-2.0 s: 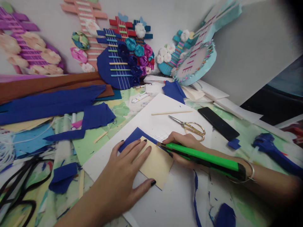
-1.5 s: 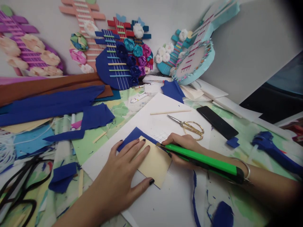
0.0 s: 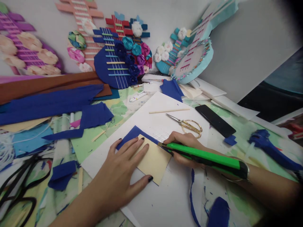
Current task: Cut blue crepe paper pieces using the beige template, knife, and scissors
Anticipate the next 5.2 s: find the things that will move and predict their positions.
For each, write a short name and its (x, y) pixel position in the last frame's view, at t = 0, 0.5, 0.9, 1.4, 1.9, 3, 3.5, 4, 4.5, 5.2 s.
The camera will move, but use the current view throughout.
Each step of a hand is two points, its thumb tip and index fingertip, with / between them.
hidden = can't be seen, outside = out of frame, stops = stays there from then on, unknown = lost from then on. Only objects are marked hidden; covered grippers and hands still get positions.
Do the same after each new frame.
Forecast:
green utility knife: (205, 157) (206, 161) (207, 162) (210, 163) (211, 166) (216, 170) (216, 170) (220, 174) (223, 173) (228, 174)
left hand: (148, 174)/(151, 147) (146, 172)/(158, 152) stops
right hand: (176, 152)/(167, 146) (177, 152)/(167, 146) (178, 154)/(169, 148) (180, 155)/(171, 150) (181, 157)/(172, 151) (181, 158)/(175, 155) (180, 160)/(175, 154) (180, 163)/(178, 158) (183, 165)/(180, 161) (188, 164)/(183, 159)

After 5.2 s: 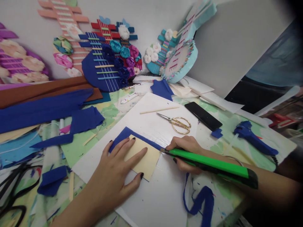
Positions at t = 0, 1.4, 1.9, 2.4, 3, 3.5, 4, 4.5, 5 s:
green utility knife: (210, 164) (150, 107) (132, 118) (131, 119) (129, 121) (128, 121) (128, 122) (130, 120) (131, 119)
left hand: (136, 169)/(148, 150) (137, 175)/(146, 148) (143, 175)/(146, 148) stops
right hand: (176, 159)/(171, 154) (131, 120)/(132, 113) (124, 118)/(127, 124) (122, 133)/(120, 128) (120, 126)/(127, 130) (119, 127)/(126, 130) (118, 129)/(125, 132) (120, 128)/(126, 130) (120, 127)/(129, 129)

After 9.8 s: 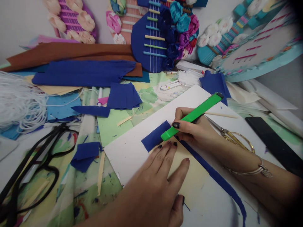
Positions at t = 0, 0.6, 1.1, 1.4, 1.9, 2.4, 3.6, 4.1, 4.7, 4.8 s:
green utility knife: (189, 118) (191, 117) (191, 117) (192, 116) (192, 116) (193, 116) (196, 114) stops
right hand: (171, 123)/(181, 127) (172, 123)/(182, 128) (172, 124)/(182, 128) (172, 122)/(182, 126) (174, 123)/(183, 126) (174, 123)/(183, 126) (177, 122)/(186, 124) (177, 121)/(187, 123) (180, 116)/(188, 121) (180, 116)/(188, 121)

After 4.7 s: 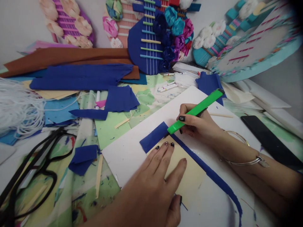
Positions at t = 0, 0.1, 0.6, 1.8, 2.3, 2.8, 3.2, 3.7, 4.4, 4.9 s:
green utility knife: (194, 113) (193, 113) (192, 114) (194, 112) (195, 111) (196, 111) (196, 111) (197, 110) (199, 109) (199, 108)
right hand: (176, 117)/(184, 122) (176, 118)/(184, 122) (175, 118)/(184, 122) (176, 117)/(184, 120) (177, 117)/(186, 121) (178, 117)/(185, 120) (178, 116)/(186, 120) (179, 115)/(187, 118) (182, 114)/(190, 117) (183, 113)/(191, 116)

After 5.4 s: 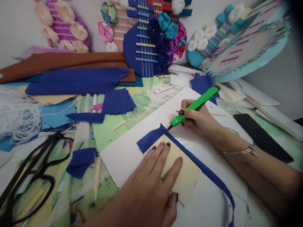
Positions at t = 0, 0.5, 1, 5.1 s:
green utility knife: (193, 108) (193, 107) (197, 100) (202, 133)
beige card template: (176, 170) (175, 169) (167, 188) (138, 170)
left hand: (173, 193)/(182, 160) (173, 194)/(183, 160) (180, 209)/(192, 189) unknown
right hand: (178, 112)/(187, 114) (179, 111)/(187, 114) (188, 97)/(184, 96) (197, 131)/(195, 122)

